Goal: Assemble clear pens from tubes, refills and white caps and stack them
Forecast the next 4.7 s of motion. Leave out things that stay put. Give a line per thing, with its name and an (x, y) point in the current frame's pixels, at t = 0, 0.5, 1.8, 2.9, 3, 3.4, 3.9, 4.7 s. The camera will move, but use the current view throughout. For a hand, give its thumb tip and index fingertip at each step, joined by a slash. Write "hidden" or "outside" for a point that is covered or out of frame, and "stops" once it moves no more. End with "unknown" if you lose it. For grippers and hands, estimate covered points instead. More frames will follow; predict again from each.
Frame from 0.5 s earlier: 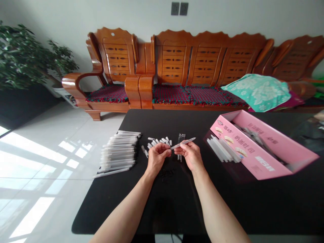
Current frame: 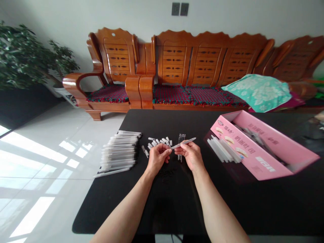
white pen cap: hidden hidden hidden hidden hidden (161, 144) (166, 146) (168, 148)
left hand: (173, 149)/(170, 150) (173, 149)/(170, 147) (173, 149)/(173, 156) (157, 148)/(160, 146) (158, 149)/(160, 148) (160, 142)/(160, 140) (167, 146)/(166, 145) (170, 147)/(169, 148)

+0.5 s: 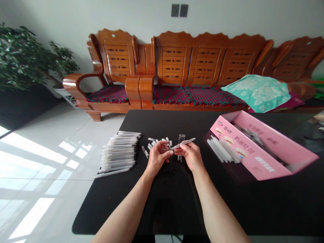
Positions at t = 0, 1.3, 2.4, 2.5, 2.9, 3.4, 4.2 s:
white pen cap: hidden hidden hidden hidden (161, 144) (166, 146) (168, 148)
left hand: (173, 149)/(170, 147) (173, 149)/(173, 156) (157, 148)/(160, 146) (158, 149)/(160, 148) (160, 143)/(160, 140) (167, 146)/(166, 146) (169, 147)/(169, 148)

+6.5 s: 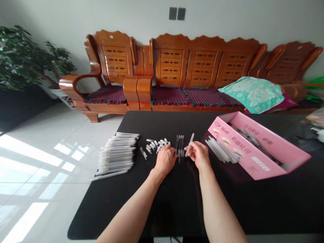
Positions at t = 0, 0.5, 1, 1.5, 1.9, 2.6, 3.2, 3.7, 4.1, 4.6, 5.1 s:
clear pen tube: (190, 144) (192, 142) (201, 141) (190, 142) (189, 143) (189, 143) (184, 144) stops
left hand: (177, 155)/(176, 155) (168, 152)/(169, 153) (168, 154)/(170, 155) (172, 154)/(173, 152) (174, 156)/(172, 157) (174, 155)/(172, 156) (174, 152)/(170, 152) (174, 152)/(170, 152) (171, 148)/(171, 155) stops
right hand: (190, 142)/(190, 146) (192, 142)/(192, 141) (200, 141)/(202, 139) (189, 143)/(190, 141) (188, 144)/(188, 142) (188, 144)/(189, 142) (184, 145)/(184, 143) stops

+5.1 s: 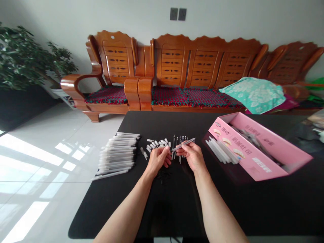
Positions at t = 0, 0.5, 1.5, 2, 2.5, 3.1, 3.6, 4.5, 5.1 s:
clear pen tube: (184, 144) (184, 144) (183, 144) (183, 144) (183, 145) (189, 142) (184, 144) (182, 147) (174, 141)
white pen cap: hidden hidden hidden hidden hidden hidden (168, 149) (170, 149) (164, 143)
left hand: (172, 147)/(172, 154) (171, 147)/(172, 155) (175, 151)/(172, 157) (175, 154)/(173, 155) (163, 150)/(165, 149) (166, 149)/(166, 149) (171, 150)/(169, 149) (173, 149)/(173, 149) (162, 145)/(164, 143)
right hand: (182, 145)/(183, 144) (183, 145)/(183, 144) (182, 145)/(182, 144) (183, 145)/(182, 143) (184, 145)/(185, 137) (189, 143)/(187, 140) (187, 143)/(184, 142) (183, 145)/(182, 145) (186, 142)/(182, 141)

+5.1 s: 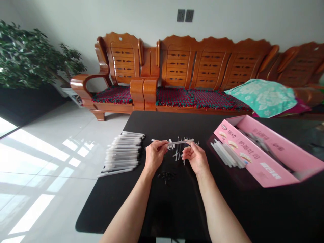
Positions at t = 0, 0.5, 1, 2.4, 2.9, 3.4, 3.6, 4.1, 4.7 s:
clear pen tube: hidden hidden hidden (215, 143) (208, 144) (202, 145) (190, 148) (199, 146) (190, 147)
right hand: (191, 143)/(187, 142) (192, 143)/(188, 141) (193, 143)/(189, 140) (214, 147)/(215, 151) (210, 144)/(208, 145) (201, 145)/(201, 145) (190, 149)/(190, 147) (201, 146)/(200, 144) (189, 148)/(189, 146)

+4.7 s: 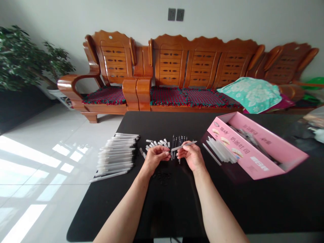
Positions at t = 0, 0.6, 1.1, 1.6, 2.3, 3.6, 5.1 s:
left hand: (171, 152)/(169, 151) (172, 153)/(169, 152) (172, 153)/(168, 151) (169, 148)/(169, 156) (172, 151)/(168, 149) (173, 153)/(170, 157) (159, 152)/(161, 152)

